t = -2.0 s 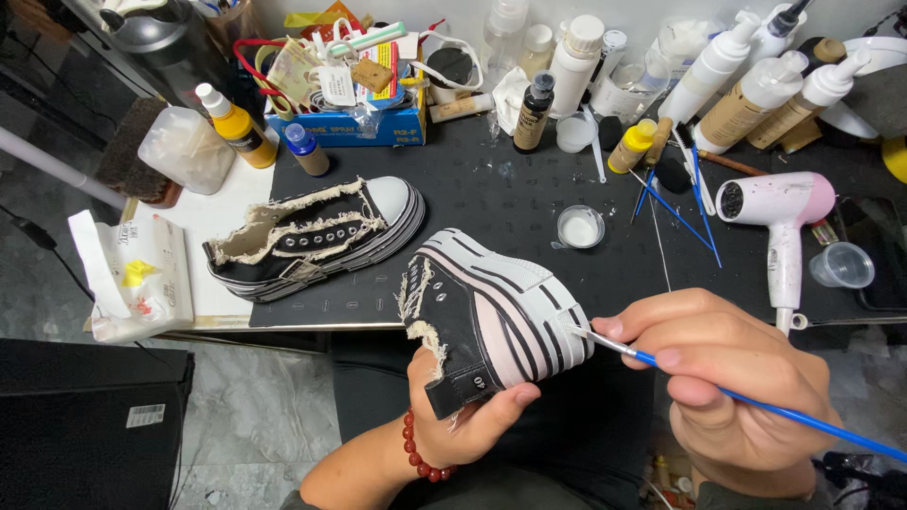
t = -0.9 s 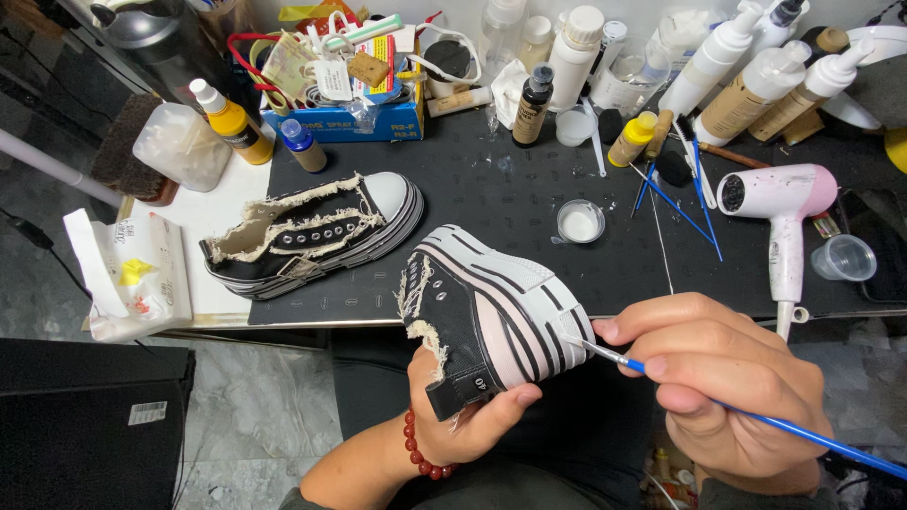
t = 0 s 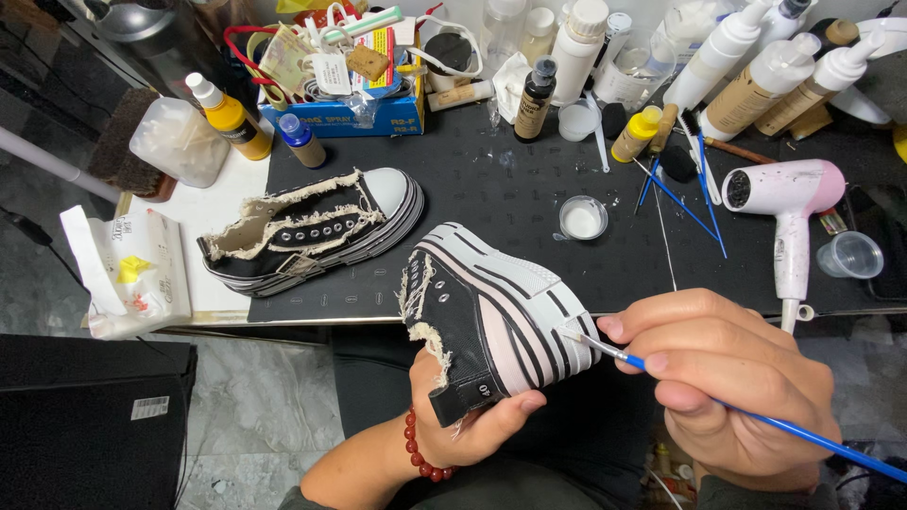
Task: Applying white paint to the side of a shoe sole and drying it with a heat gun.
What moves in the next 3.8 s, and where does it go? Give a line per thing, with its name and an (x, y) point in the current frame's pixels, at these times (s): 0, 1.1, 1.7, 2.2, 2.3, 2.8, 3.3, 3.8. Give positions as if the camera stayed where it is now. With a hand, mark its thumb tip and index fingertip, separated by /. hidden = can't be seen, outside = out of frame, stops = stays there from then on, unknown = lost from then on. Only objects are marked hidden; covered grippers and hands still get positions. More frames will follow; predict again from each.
blue-handled flat paintbrush: (745, 411) (753, 416) (749, 412) (746, 420) (748, 425) (742, 409) (734, 426) (718, 428)
left hand: (536, 394)/(529, 360) (534, 396)/(530, 362) (533, 394)/(529, 361) (529, 393)/(526, 356) (529, 394)/(522, 352) (531, 397)/(525, 358) (528, 393)/(522, 353) (519, 384)/(512, 347)
right hand: (653, 394)/(649, 349) (667, 383)/(669, 352) (657, 394)/(656, 355) (659, 395)/(656, 360) (664, 395)/(669, 363) (652, 380)/(654, 344) (653, 399)/(670, 360) (655, 416)/(665, 372)

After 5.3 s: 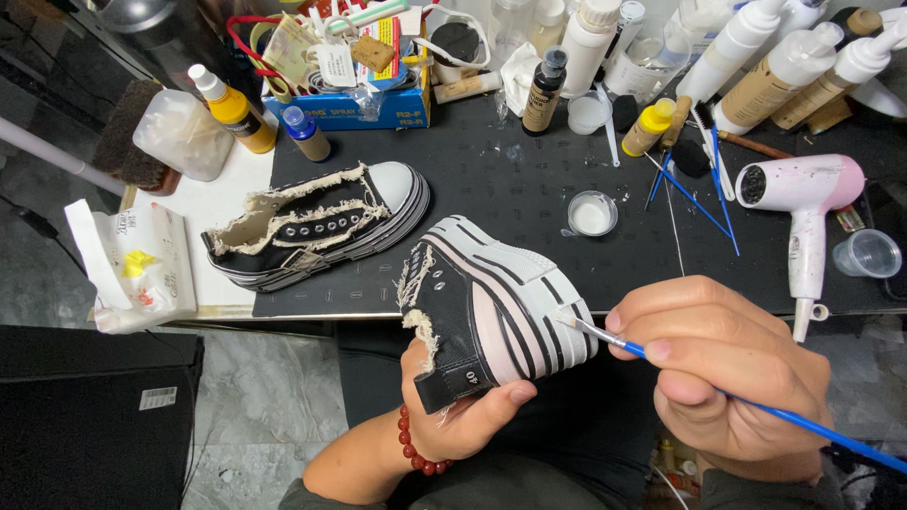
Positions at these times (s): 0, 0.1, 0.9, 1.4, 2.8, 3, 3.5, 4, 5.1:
black sneaker with striped white platform sole: (489, 312) (488, 311) (480, 306) (477, 302) (477, 305) (477, 304) (485, 309) (476, 298) (456, 218)
blue-handled flat paintbrush: (737, 398) (738, 404) (731, 429) (720, 426) (721, 420) (716, 430) (727, 405) (721, 432) (717, 205)
left hand: (523, 385)/(517, 338) (522, 385)/(514, 338) (510, 375)/(511, 354) (500, 365)/(501, 338) (503, 372)/(504, 346) (504, 374)/(505, 347) (509, 378)/(510, 345) (500, 365)/(503, 338) (470, 212)/(453, 184)
right hand: (659, 382)/(669, 330) (658, 386)/(667, 338) (667, 409)/(678, 364) (654, 415)/(663, 364) (644, 405)/(655, 351) (651, 421)/(662, 364) (648, 388)/(659, 333) (668, 429)/(668, 376) (670, 196)/(675, 194)

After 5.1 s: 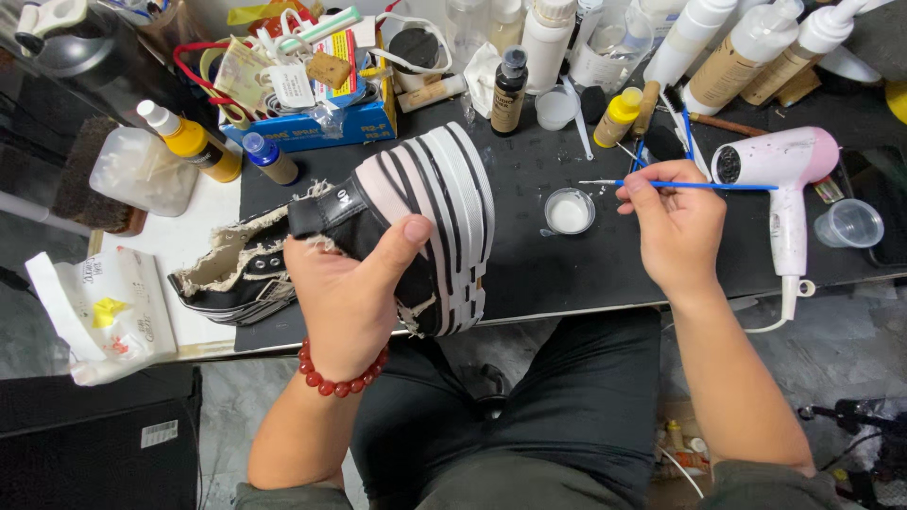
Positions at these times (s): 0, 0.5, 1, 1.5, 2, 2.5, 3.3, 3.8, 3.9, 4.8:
black sneaker with striped white platform sole: (408, 224) (449, 394) (459, 385) (468, 383) (462, 397) (467, 411) (472, 429) stops
blue-handled flat paintbrush: (680, 184) (635, 202) (601, 212) (639, 237) (618, 370) (608, 371) (607, 391) (592, 359) (590, 358) (589, 380)
left hand: (421, 217)/(404, 191) (454, 395)/(453, 373) (465, 381)/(469, 365) (474, 383)/(480, 364) (483, 430)/(469, 395) (500, 458)/(456, 416) (499, 472)/(500, 456) stops
right hand: (634, 179)/(639, 177) (592, 206)/(592, 212) (569, 220)/(577, 225) (626, 232)/(625, 238) (607, 368)/(596, 362) (594, 377)/(579, 363) (595, 401)/(577, 381) (575, 366)/(561, 350) (571, 366)/(560, 353) (575, 385)/(569, 369)

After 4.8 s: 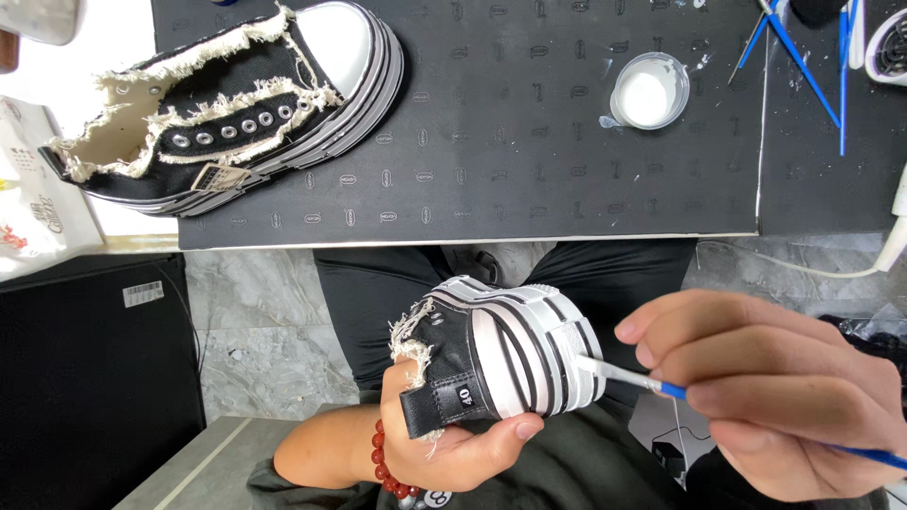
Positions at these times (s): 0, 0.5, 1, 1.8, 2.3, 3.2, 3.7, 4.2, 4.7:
black sneaker with striped white platform sole: (499, 354) (502, 351) (498, 342) (498, 342) (500, 343) (489, 337) (489, 329) (483, 322) (481, 316)
blue-handled flat paintbrush: (751, 417) (736, 461) (733, 469) (754, 379) (741, 461) (704, 472) (681, 460) (670, 459) (672, 452)
left hand: (525, 404)/(532, 393) (533, 410)/(533, 400) (522, 398)/(509, 353) (523, 410)/(492, 351) (533, 396)/(525, 379) (516, 392)/(514, 352) (514, 385)/(508, 339) (506, 378)/(492, 337) (506, 371)/(495, 338)
right hand: (719, 412)/(712, 383) (665, 464)/(687, 422) (663, 463)/(692, 432) (704, 377)/(706, 330) (686, 466)/(691, 416) (642, 471)/(658, 416) (636, 467)/(659, 410) (639, 475)/(660, 417) (644, 463)/(666, 412)

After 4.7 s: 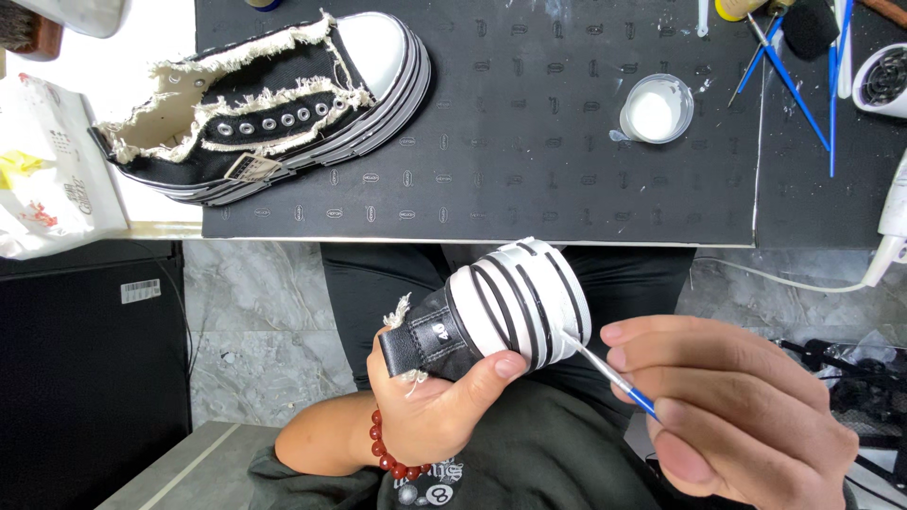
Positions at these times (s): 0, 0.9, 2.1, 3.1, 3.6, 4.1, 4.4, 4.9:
black sneaker with striped white platform sole: (489, 312) (486, 308) (492, 307) (474, 288) (470, 293) (479, 296) (474, 283) (469, 278)
blue-handled flat paintbrush: (675, 431) (658, 441) (665, 433) (643, 424) (697, 363) (698, 379) (668, 394) (637, 399)
left hand: (511, 365)/(501, 333) (501, 350)/(496, 316) (503, 331)/(508, 301) (473, 281)/(479, 261) (450, 225)/(478, 225) (458, 234)/(486, 230) (458, 247)/(477, 232) (458, 249)/(468, 230)
right hand: (649, 440)/(668, 395) (619, 433)/(647, 395) (631, 432)/(655, 394) (591, 416)/(619, 373) (614, 335)/(633, 291) (605, 336)/(632, 297) (595, 358)/(623, 316) (565, 367)/(586, 334)

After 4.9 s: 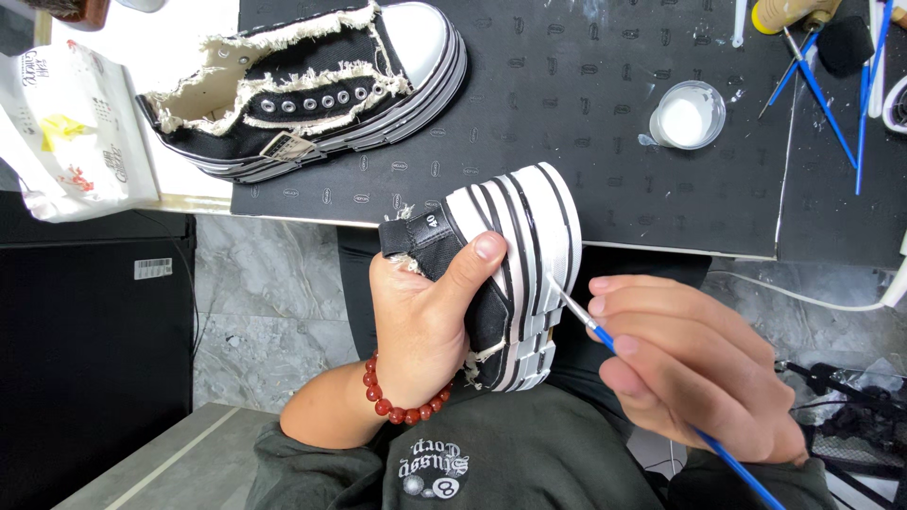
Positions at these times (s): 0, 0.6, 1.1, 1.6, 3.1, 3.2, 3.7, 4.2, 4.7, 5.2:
black sneaker with striped white platform sole: (502, 272) (497, 268) (508, 287) (513, 290) (506, 273) stops
blue-handled flat paintbrush: (666, 397) (665, 398) (762, 401) (823, 402) (696, 395) (689, 399) (676, 408) (668, 407) (657, 417) (651, 418)
left hand: (493, 243)/(503, 226) (483, 238)/(493, 222) (498, 240)/(509, 220) (504, 239)/(515, 219) (495, 231)/(508, 212) (493, 229)/(507, 210) (493, 227)/(506, 206) (488, 217)/(507, 205) (487, 212)/(507, 204) (484, 208)/(508, 207)
right hand: (594, 363)/(618, 331) (587, 358)/(615, 332) (680, 359)/(702, 319) (717, 357)/(734, 320) (608, 358)/(645, 330) (594, 363)/(634, 335) (587, 367)/(628, 344) (583, 370)/(620, 353) (580, 370)/(615, 358) (575, 380)/(615, 366)

